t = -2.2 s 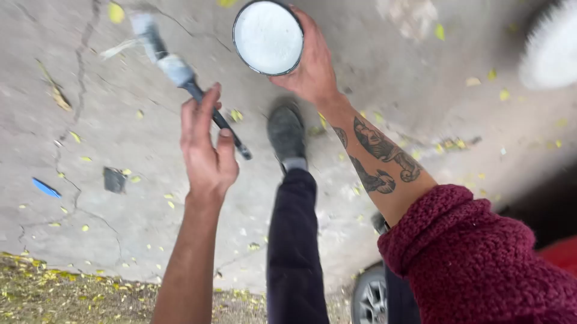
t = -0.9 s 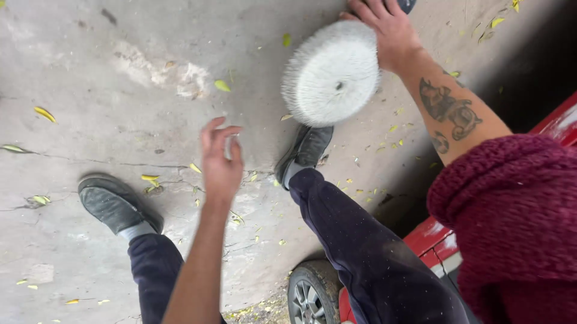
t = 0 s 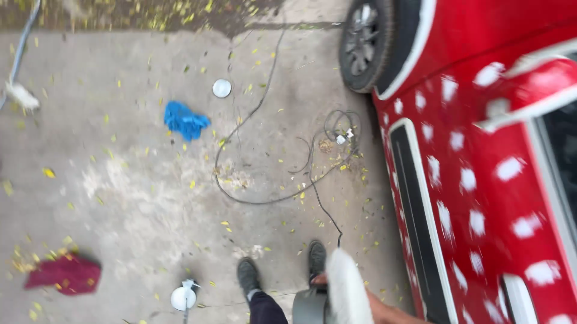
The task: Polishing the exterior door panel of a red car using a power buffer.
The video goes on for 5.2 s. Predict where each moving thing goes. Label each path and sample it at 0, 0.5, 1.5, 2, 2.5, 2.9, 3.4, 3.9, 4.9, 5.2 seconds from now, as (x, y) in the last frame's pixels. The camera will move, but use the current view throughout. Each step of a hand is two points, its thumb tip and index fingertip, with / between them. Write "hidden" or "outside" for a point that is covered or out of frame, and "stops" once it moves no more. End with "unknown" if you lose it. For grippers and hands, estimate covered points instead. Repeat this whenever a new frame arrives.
power buffer with wool pad: (329, 302) outside outside outside outside outside outside outside outside outside
left hand: (319, 319)/(317, 301) outside (233, 220)/(237, 215) unknown
right hand: (319, 277)/(313, 233) outside/(443, 285) outside/(504, 216) (557, 234)/(500, 200) (544, 270)/(490, 229) (552, 274)/(490, 232) outside/(546, 261) (397, 187)/(399, 206) (510, 145)/(512, 166) (473, 146)/(494, 162)

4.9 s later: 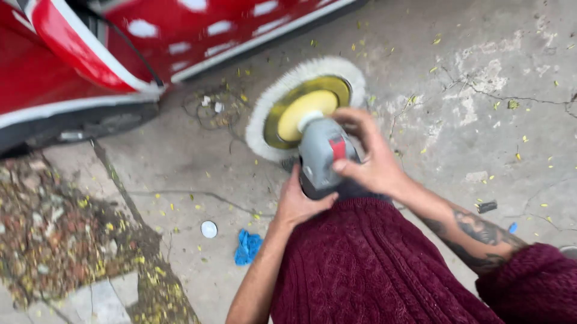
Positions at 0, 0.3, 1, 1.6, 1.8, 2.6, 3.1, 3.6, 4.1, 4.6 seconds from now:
power buffer with wool pad: (320, 148) (333, 156) (360, 127) (291, 141) (244, 142) (147, 141) (132, 125) (124, 116) (118, 121) (108, 123)
left hand: (335, 199)/(308, 162) (347, 204)/(317, 167) (306, 215)/(305, 200) (266, 226)/(270, 219) (230, 221)/(232, 212) (173, 199)/(162, 185) (161, 188)/(154, 176) (157, 182)/(150, 170) (149, 186)/(143, 175) (141, 187)/(132, 176)
right hand: (335, 167)/(340, 113) (328, 171)/(336, 130) (367, 120)/(383, 83) (294, 121)/(293, 102) (248, 121)/(250, 107) (109, 135)/(124, 112) (88, 127)/(112, 99) (77, 114)/(105, 86) (75, 120)/(101, 99) (64, 124)/(91, 101)

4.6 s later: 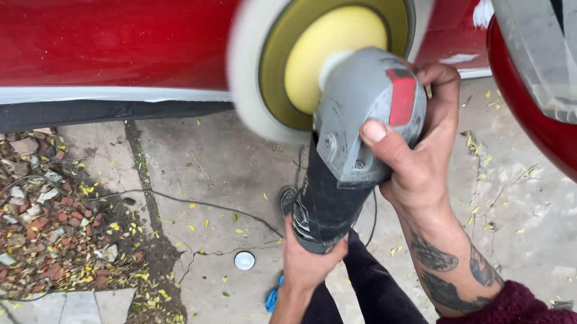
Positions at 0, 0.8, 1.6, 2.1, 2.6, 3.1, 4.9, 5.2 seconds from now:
power buffer with wool pad: (353, 124) (411, 139) (320, 132) (334, 154) (338, 103) (360, 136) (350, 143) (341, 164)
left hand: (345, 237)/(310, 208) (373, 248)/(339, 213) (326, 242)/(288, 215) (340, 258)/(306, 233) (302, 223)/(249, 199) (336, 243)/(296, 216) (357, 234)/(325, 207) (362, 232)/(337, 206)
right hand: (372, 131)/(414, 84) (455, 137)/(483, 107) (347, 138)/(363, 72) (356, 155)/(372, 101) (481, 135)/(467, 16) (429, 144)/(430, 80) (374, 151)/(412, 100) (353, 190)/(350, 172)

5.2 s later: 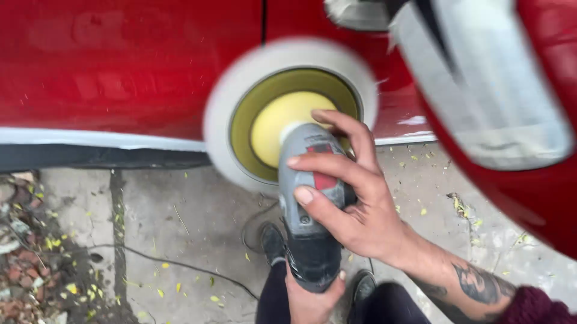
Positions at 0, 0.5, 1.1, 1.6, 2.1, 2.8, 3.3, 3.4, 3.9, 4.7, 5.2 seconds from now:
power buffer with wool pad: (307, 176) (337, 191) (352, 181) (387, 183) (431, 173) (327, 197) (411, 174) (433, 168) (365, 178) (420, 166) (379, 171)
right hand: (304, 192)/(300, 166) (318, 205)/(343, 155) (346, 191)/(399, 137) (380, 185)/(432, 146) (445, 177)/(471, 137) (309, 205)/(354, 148) (423, 183)/(460, 132) (447, 176)/(488, 134) (362, 183)/(408, 139) (436, 177)/(486, 128) (393, 185)/(378, 183)

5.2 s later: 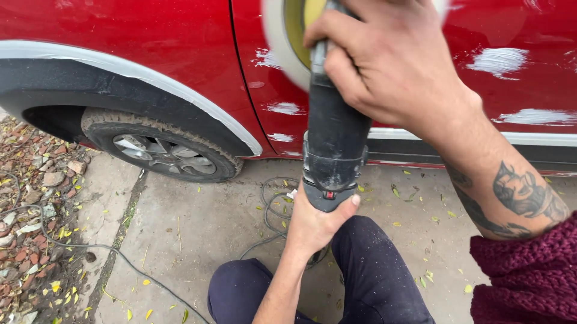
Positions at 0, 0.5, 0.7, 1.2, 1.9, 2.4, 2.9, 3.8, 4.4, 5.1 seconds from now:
power buffer with wool pad: (345, 70) (230, 81) (270, 76) (421, 75) (297, 98) (268, 96) (397, 88) (244, 100) (342, 63) (310, 82)
left hand: (357, 198)/(343, 175) (295, 194)/(292, 197) (320, 198)/(314, 200) (387, 201)/(363, 167) (324, 205)/(319, 200) (320, 204)/(314, 202) (379, 203)/(359, 172) (310, 208)/(304, 209) (364, 197)/(354, 189) (343, 209)/(335, 204)
right hand: (344, 51)/(325, 46) (187, 79)/(180, 67) (240, 83)/(233, 71) (454, 72)/(426, 59) (263, 106)/(257, 93) (232, 118)/(223, 101) (400, 85)/(382, 71) (204, 122)/(197, 104) (321, 61)/(308, 46) (281, 79)/(273, 66)

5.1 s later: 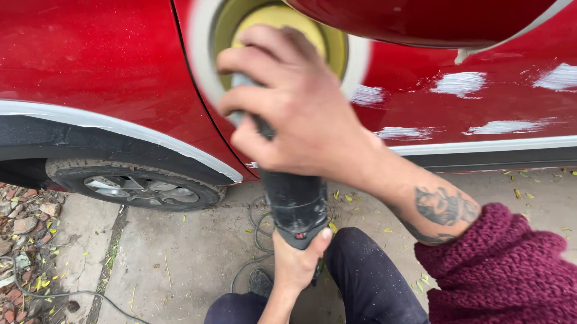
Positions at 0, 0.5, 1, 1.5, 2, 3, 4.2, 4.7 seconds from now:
power buffer with wool pad: (279, 112) (223, 107) (387, 78) (528, 61) outside (488, 55) (400, 83) (389, 83)
left hand: (330, 230)/(322, 226) (303, 219)/(299, 220) (404, 209)/(394, 210) (503, 206)/(480, 185) (537, 208)/(487, 168) (475, 202)/(453, 185) (405, 212)/(391, 198) (407, 212)/(398, 207)
right hand: (246, 120)/(235, 108) (180, 121)/(168, 107) (389, 76)/(377, 68) (568, 41)/(542, 31) outside (512, 33)/(490, 24) (418, 77)/(399, 67) (404, 81)/(386, 70)

